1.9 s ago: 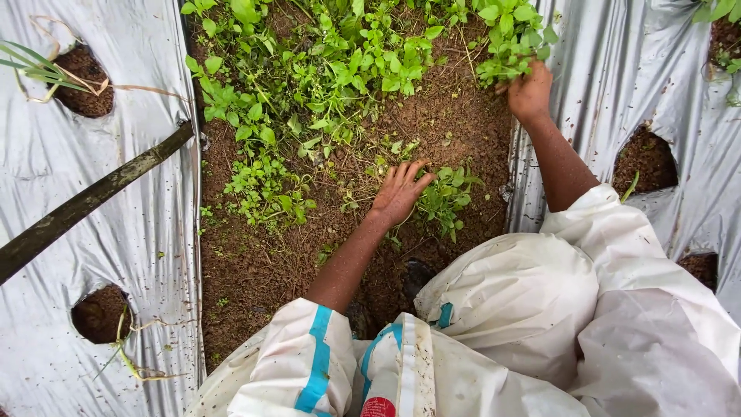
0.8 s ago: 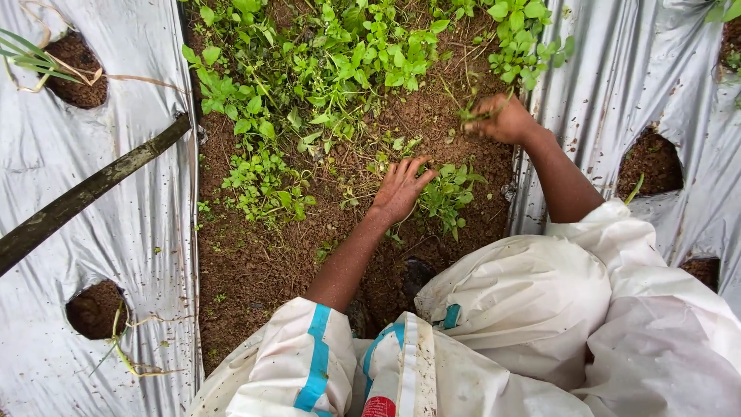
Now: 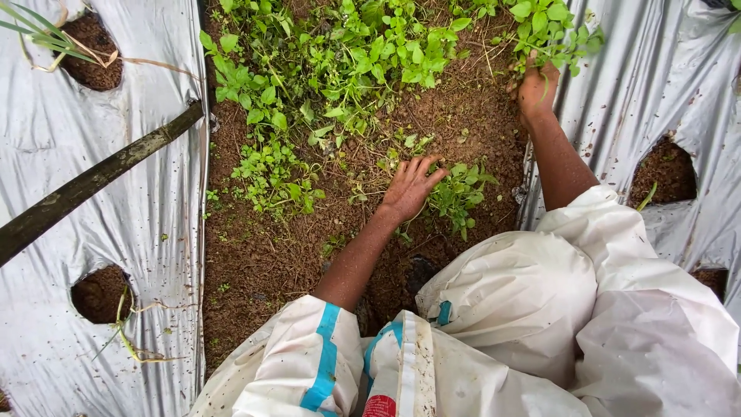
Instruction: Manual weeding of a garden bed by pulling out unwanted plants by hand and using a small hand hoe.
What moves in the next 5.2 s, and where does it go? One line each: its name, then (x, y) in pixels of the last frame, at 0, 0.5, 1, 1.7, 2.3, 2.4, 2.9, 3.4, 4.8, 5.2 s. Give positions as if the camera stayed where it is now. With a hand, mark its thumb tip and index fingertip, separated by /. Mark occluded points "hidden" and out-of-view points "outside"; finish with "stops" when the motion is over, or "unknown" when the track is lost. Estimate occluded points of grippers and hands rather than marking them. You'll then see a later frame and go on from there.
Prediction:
small-leaved weed bunch: (558, 56) (540, 60) (502, 84) (490, 78) (446, 168) (449, 180) hidden hidden hidden hidden
broad-leaved weed bunch: (538, 14) (538, 14) (538, 14) (538, 14) (538, 14) (538, 14) (538, 14) (537, 25) (529, 53) (538, 22)
left hand: (409, 189)/(447, 171) (411, 189)/(446, 172) (430, 186)/(445, 174) (423, 186)/(448, 170) (423, 183)/(449, 148) (423, 188)/(449, 151) (414, 181)/(449, 156) stops
right hand: (528, 58)/(530, 63) (524, 77)/(527, 74) (516, 99)/(520, 108) (486, 104)/(501, 122) (448, 167)/(445, 164) (458, 152)/(459, 143) (484, 131)/(486, 136) (521, 70)/(524, 68) (500, 97)/(509, 95) (563, 46)/(557, 19)

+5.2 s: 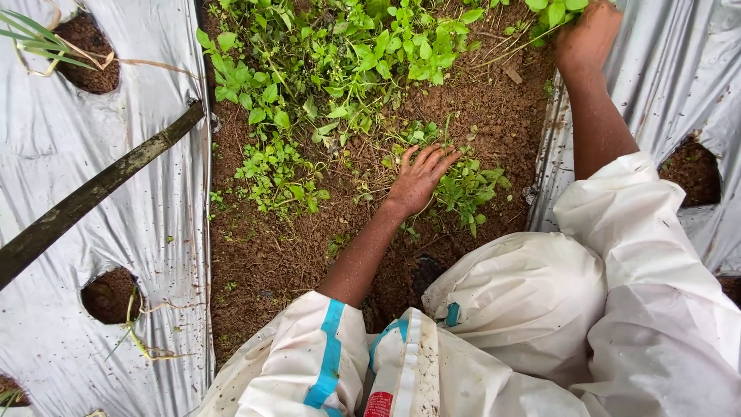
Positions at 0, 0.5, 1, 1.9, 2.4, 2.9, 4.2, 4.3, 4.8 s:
broad-leaved weed bunch: (553, 14) (549, 49) (547, 33) (512, 53) (488, 44) (508, 55) (433, 137) (436, 122) (402, 153)
left hand: (423, 179)/(458, 154) (423, 180)/(458, 156) (419, 180)/(457, 154) (422, 179)/(458, 155) (423, 178)/(458, 153) (424, 177)/(459, 153) (422, 189)/(446, 162) (424, 183)/(453, 151) (421, 196)/(437, 178)
right hand: (580, 38)/(575, 8) (569, 78)/(568, 59) (550, 89)/(550, 83) (511, 84)/(514, 86) (486, 52)/(495, 27) (515, 64)/(521, 53) (459, 154)/(467, 123) (460, 161)/(465, 144) (478, 108)/(482, 90)

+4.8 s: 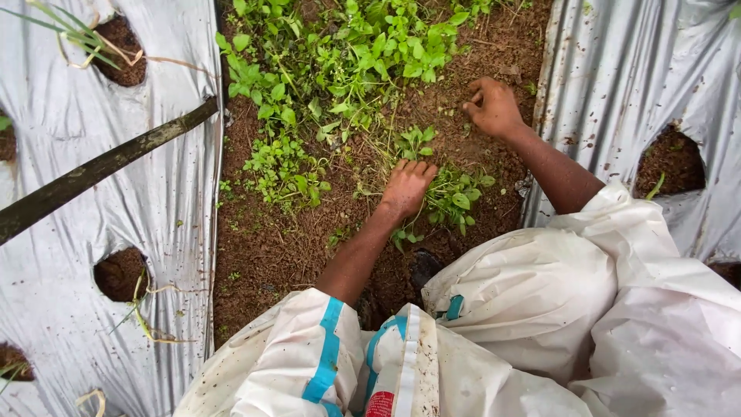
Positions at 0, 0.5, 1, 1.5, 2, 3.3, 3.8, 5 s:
leafy green weed sprigs: hidden (432, 59) (434, 57) (435, 71) (431, 55) (431, 73) (447, 52) (425, 94)
left hand: (417, 190)/(431, 172) (387, 202)/(410, 187) (383, 201)/(412, 182) (393, 202)/(408, 185) (389, 200)/(410, 184) (389, 203)/(409, 184) (396, 206)/(410, 180) (397, 206)/(409, 180)
right hand: (467, 104)/(471, 88) (438, 81)/(458, 66) (445, 64)/(435, 64) (453, 77)/(448, 85) (430, 83)/(440, 71) (452, 82)/(437, 50) (467, 31)/(462, 23) (448, 107)/(437, 99)

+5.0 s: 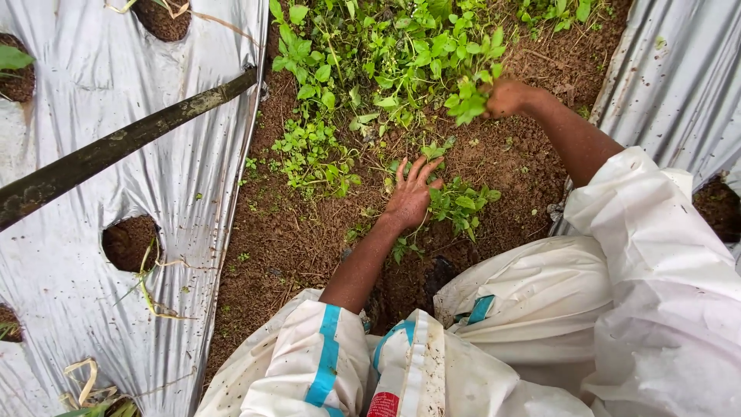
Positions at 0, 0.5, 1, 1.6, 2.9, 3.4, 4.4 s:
leafy green weed sprigs: (470, 100) (433, 150) (437, 151) (437, 151) hidden hidden hidden
small weed tuft: hidden hidden (477, 79) (484, 91) (449, 81) (442, 162) (417, 141)
left hand: (424, 210)/(441, 186) (423, 194)/(444, 167) (432, 203)/(451, 171) (435, 201)/(450, 170) (423, 202)/(451, 173) (422, 198)/(445, 165) (423, 198)/(441, 164)
right hand: (493, 117)/(481, 107) (444, 171)/(443, 170) (456, 116)/(447, 107) (476, 124)/(482, 124) (458, 122)/(456, 113) (449, 189)/(452, 193) (440, 142)/(444, 145)

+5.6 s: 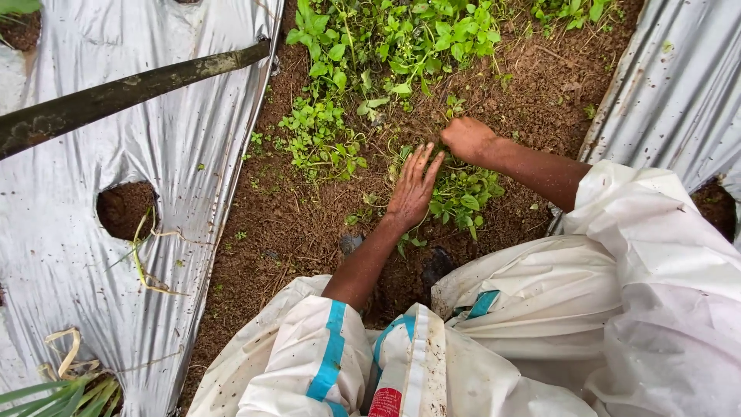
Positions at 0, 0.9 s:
left hand: (425, 188)/(442, 155) (431, 199)/(439, 188)
right hand: (453, 147)/(454, 149) (442, 125)/(459, 129)

